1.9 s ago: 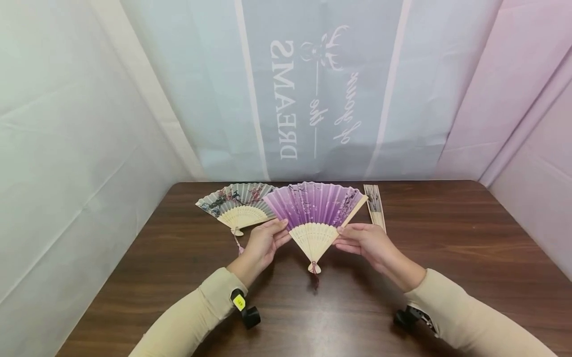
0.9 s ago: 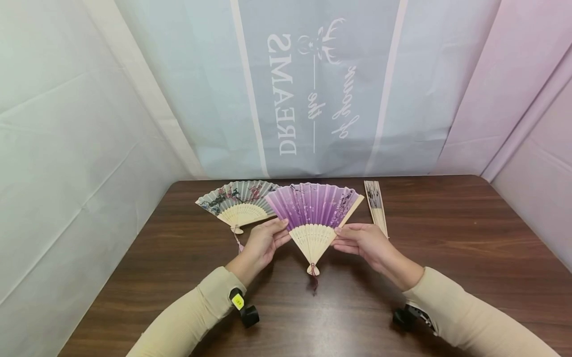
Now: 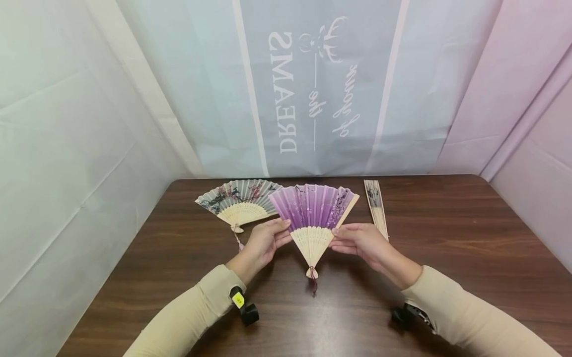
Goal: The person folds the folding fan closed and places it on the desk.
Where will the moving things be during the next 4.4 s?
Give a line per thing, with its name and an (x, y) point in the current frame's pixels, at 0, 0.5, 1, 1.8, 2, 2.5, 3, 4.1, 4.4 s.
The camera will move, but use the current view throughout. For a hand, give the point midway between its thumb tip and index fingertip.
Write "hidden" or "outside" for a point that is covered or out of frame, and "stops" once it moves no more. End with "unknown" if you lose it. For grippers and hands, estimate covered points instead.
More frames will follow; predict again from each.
left hand: (294, 224) (295, 224) (296, 225) (300, 226) (301, 226) stops
right hand: (338, 235) (337, 236) (335, 238) (333, 239) (332, 240) stops

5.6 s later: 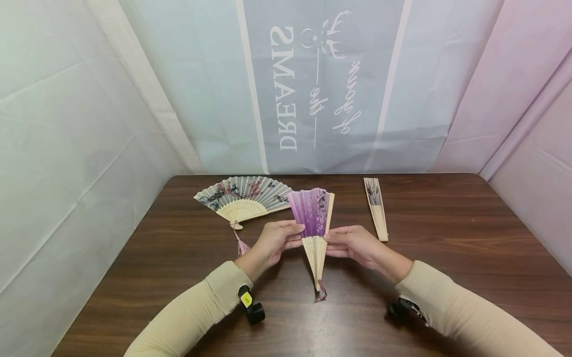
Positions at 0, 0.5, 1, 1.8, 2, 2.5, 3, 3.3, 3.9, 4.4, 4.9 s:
purple folding fan: (314, 233) (314, 234) (314, 234) (314, 235) (314, 236) (312, 237) (312, 238) (313, 235) (318, 231) (320, 224) (321, 212)
left hand: (309, 227) (310, 228) (311, 226) (314, 227) (316, 228) (316, 228) (316, 228) (315, 229) (317, 242) (319, 241) (323, 224)
right hand: (327, 241) (325, 242) (324, 243) (321, 243) (321, 244) (319, 243) (319, 242) (321, 239) (327, 234) (329, 225) (329, 217)

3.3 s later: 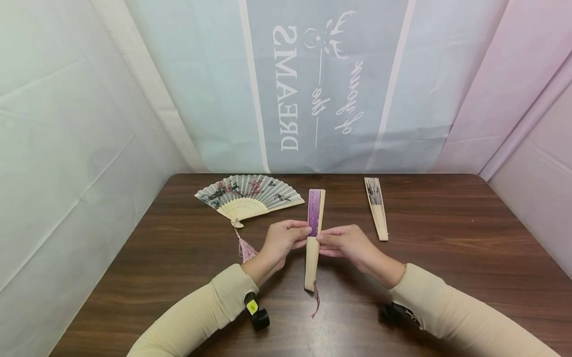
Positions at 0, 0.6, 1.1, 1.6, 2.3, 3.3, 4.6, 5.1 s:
purple folding fan: (314, 235) (320, 230) (322, 223) (323, 210) (322, 206) (326, 211) stops
left hand: (316, 229) (318, 242) (320, 241) (323, 224) (324, 218) (318, 218) (199, 190) (188, 193)
right hand: (322, 239) (328, 234) (330, 225) (329, 217) (329, 220) (333, 217) (272, 224) (269, 218)

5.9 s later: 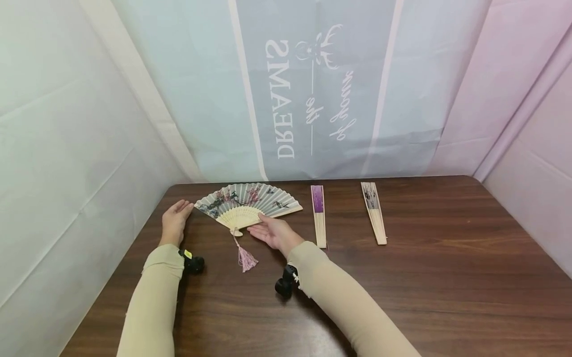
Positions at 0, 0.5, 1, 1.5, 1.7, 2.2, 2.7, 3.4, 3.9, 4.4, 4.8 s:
grey floral folding fan with pink tassel: (243, 206) (243, 206) (245, 207) (245, 212) (246, 213) (265, 214) (293, 215) (310, 217) stops
left hand: (187, 202) (189, 202) (191, 203) (186, 207) (186, 207) (203, 215) (241, 227) (281, 237) (287, 235) stops
right hand: (260, 219) (261, 218) (261, 220) (265, 225) (268, 227) (289, 234) (320, 240) (340, 240) stops

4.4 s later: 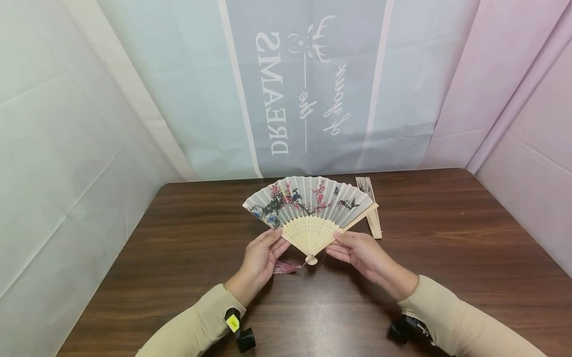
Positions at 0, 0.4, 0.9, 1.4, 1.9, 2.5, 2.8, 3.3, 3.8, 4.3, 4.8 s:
grey floral folding fan with pink tassel: (309, 216) (308, 216) (309, 218) (309, 218) (309, 220) (309, 222) (309, 222) (310, 224) stops
left hand: (283, 230) (285, 230) (287, 230) (288, 231) (291, 231) (292, 232) (293, 232) (295, 233) stops
right hand: (336, 238) (334, 237) (333, 237) (331, 238) (329, 239) (328, 240) (328, 241) (328, 243) (326, 243) stops

